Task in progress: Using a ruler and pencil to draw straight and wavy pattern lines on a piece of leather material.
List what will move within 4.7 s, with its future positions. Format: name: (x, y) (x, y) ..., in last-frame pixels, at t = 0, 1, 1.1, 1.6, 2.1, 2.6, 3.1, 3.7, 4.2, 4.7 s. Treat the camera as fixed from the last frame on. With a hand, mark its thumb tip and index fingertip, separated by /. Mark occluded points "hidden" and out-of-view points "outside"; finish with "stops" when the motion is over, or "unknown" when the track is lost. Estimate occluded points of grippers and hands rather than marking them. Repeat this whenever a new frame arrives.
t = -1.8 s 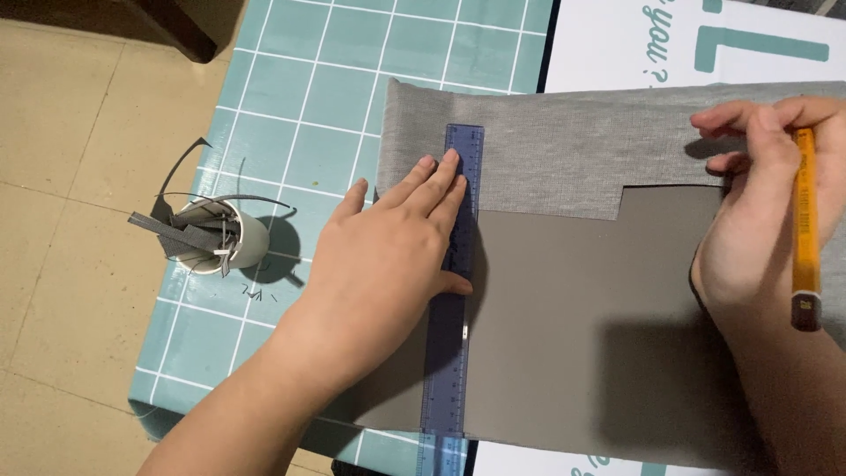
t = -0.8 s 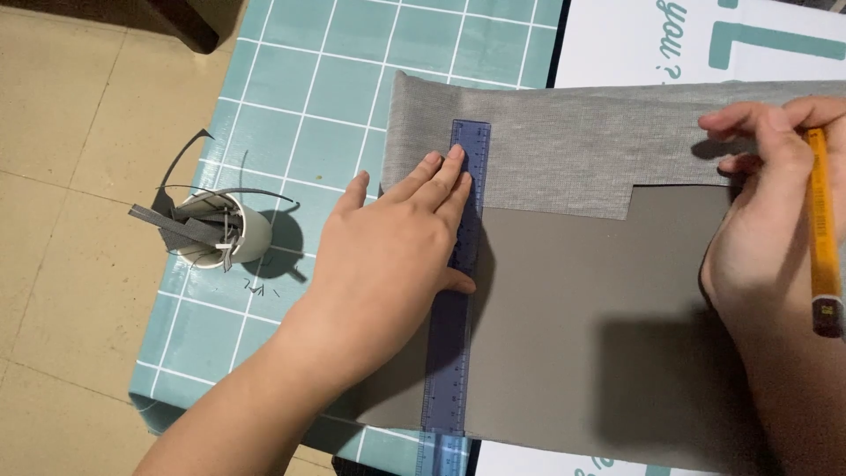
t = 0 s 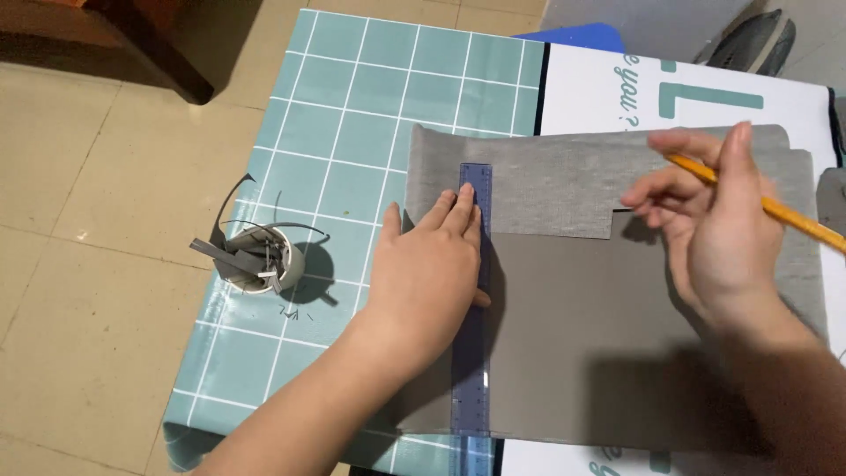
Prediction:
orange pencil: (769, 208) (618, 171) (617, 172) (621, 170) (626, 167) (623, 170) (625, 169) (626, 167) (622, 169) (620, 173)
right hand: (747, 129)/(662, 142) (512, 127)/(533, 181) (511, 128)/(531, 181) (512, 126)/(531, 178) (515, 126)/(536, 177) (514, 127)/(533, 178) (514, 126)/(533, 176) (513, 125)/(536, 175) (511, 125)/(532, 177) (509, 128)/(530, 181)

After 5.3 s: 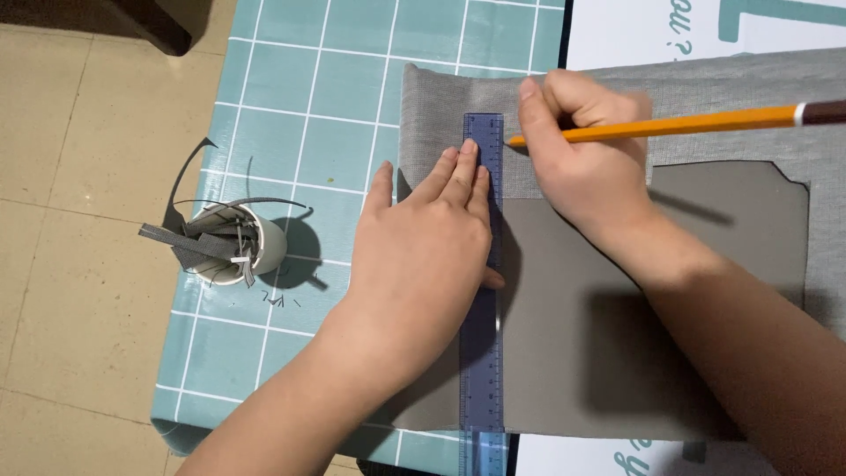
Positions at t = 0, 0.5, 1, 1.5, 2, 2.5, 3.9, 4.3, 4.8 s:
blue transparent ruler: (482, 316) (481, 315) (482, 314) (482, 315) (483, 315) (480, 315) (564, 332) (603, 335) (619, 326)
orange pencil: (682, 126) (678, 117) (694, 85) (668, 81) (651, 78) (682, 91) outside outside outside
left hand: (492, 282)/(477, 167) (488, 283)/(479, 168) (493, 279)/(477, 168) (491, 282)/(479, 168) (490, 282)/(478, 169) (488, 283)/(478, 169) (576, 280)/(559, 173) (615, 304)/(613, 195) (634, 299)/(629, 168)
right hand: (526, 81)/(562, 145) (516, 122)/(568, 172) (553, 79)/(564, 142) (515, 116)/(572, 159) (511, 101)/(561, 158) (512, 73)/(545, 132) (772, 86)/(754, 110) (754, 95)/(721, 131) (725, 109)/(716, 145)

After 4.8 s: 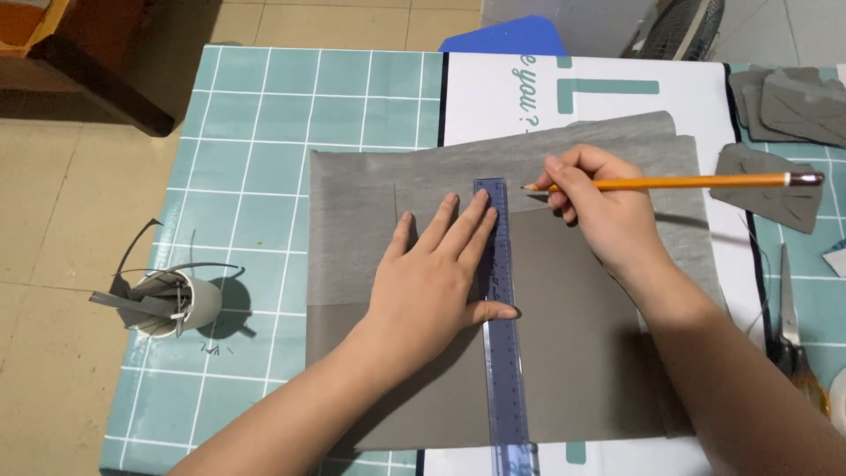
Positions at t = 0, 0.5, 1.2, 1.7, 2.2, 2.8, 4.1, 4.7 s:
blue transparent ruler: (501, 337) (504, 333) (506, 328) (500, 321) (566, 246) (565, 186) stops
orange pencil: (674, 182) (669, 192) (635, 211) (559, 400) (645, 295) (611, 210) (618, 207) (614, 202)
left hand: (515, 314)/(490, 209) (516, 311)/(489, 206) (518, 309)/(489, 204) (507, 306)/(443, 215) (514, 306)/(433, 213) (503, 290)/(435, 211) (507, 291)/(458, 201) (524, 301)/(476, 195)
right hand: (552, 160)/(551, 187) (546, 169)/(542, 191) (539, 172)/(526, 188) (521, 407)/(559, 387) (636, 297)/(642, 265) (559, 215)/(600, 199) (561, 201)/(599, 195) (560, 203)/(599, 199)

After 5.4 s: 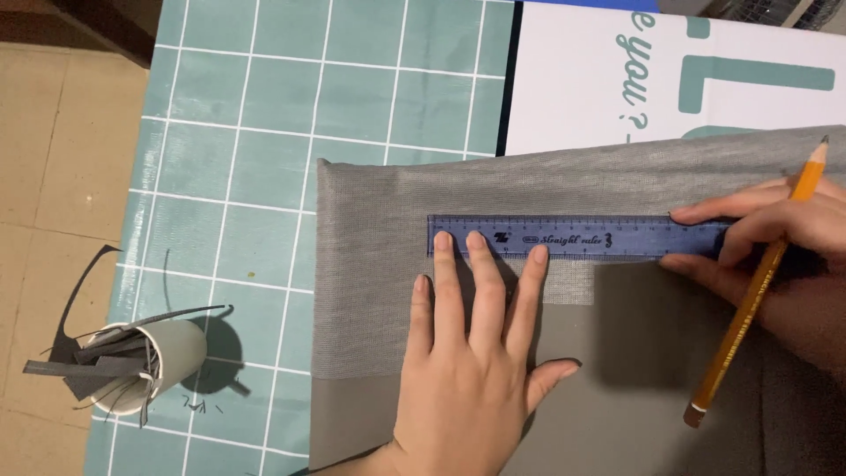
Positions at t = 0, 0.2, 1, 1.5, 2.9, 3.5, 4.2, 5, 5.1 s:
blue transparent ruler: (671, 238) (671, 237) (675, 238) (684, 236) (682, 240) (683, 284) (567, 398) (547, 379) (547, 381)
orange pencil: (760, 280) (759, 279) (761, 279) outside (817, 161) (830, 445) (830, 343) (830, 225) (813, 215)
left hand: (585, 363)/(541, 248) (586, 363)/(540, 249) (585, 360)/(558, 249) (578, 356)/(561, 247) (573, 357)/(555, 249) (570, 363)/(557, 269) (553, 351)/(568, 247) (563, 352)/(557, 217) (564, 351)/(559, 217)
right hand: (666, 254)/(731, 261) (664, 255)/(730, 257) (665, 250)/(720, 258) (752, 215)/(827, 224) (609, 138)/(646, 220) (692, 305)/(701, 292) (669, 413)/(647, 402) (698, 120)/(681, 167) (685, 121)/(677, 176)

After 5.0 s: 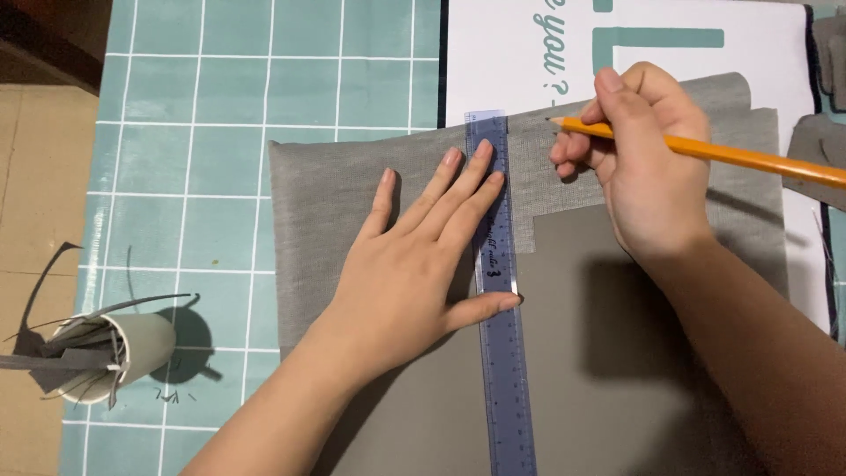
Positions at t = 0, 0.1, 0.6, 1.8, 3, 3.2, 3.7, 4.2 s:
blue transparent ruler: (502, 324) (502, 326) (503, 324) (504, 330) (505, 333) (504, 333) (434, 361) (446, 405)
orange pencil: (714, 152) (699, 145) (677, 155) (673, 185) (646, 151) (645, 149) (699, 123) (681, 188)
left hand: (516, 300)/(493, 175) (517, 300)/(495, 175) (521, 298)/(499, 172) (524, 295)/(502, 173) (525, 296)/(501, 174) (524, 296)/(500, 175) (436, 323)/(364, 212) (439, 363)/(349, 294)
right hand: (601, 77)/(594, 120) (589, 78)/(591, 128) (545, 110)/(574, 178) (536, 133)/(586, 197) (533, 200)/(581, 219) (551, 173)/(588, 203) (598, 122)/(653, 154) (536, 203)/(510, 257)

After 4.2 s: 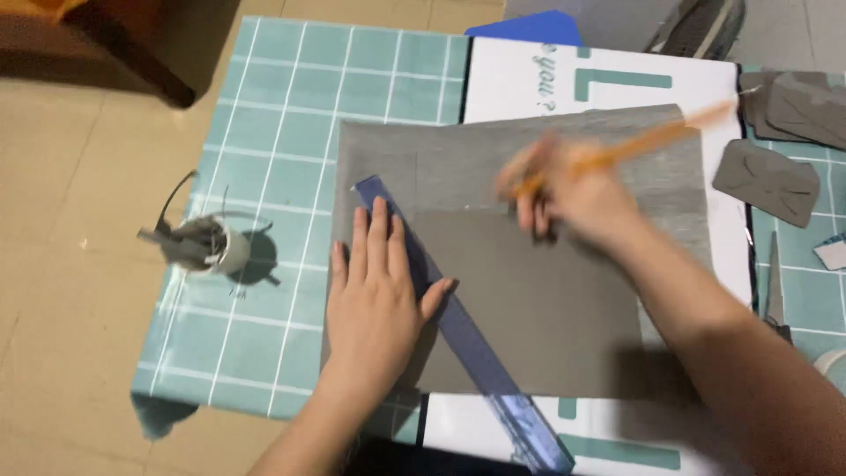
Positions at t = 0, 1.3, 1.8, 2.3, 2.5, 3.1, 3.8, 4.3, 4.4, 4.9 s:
blue transparent ruler: (456, 321) (670, 201) (602, 305) (581, 300) stops
orange pencil: (628, 148) (829, 253) (750, 358) (668, 220) (599, 125) (541, 134) (525, 128) stops
left hand: (455, 281)/(397, 217) (523, 436)/(573, 419) (440, 272)/(418, 223) (445, 249)/(430, 184) (473, 249)/(451, 181) (463, 246)/(452, 183) stops
right hand: (534, 156)/(514, 202) (732, 266)/(747, 240) (656, 326)/(687, 318) (574, 143)/(543, 162) (493, 98)/(489, 125) (441, 106)/(466, 116) (437, 118)/(467, 142) stops

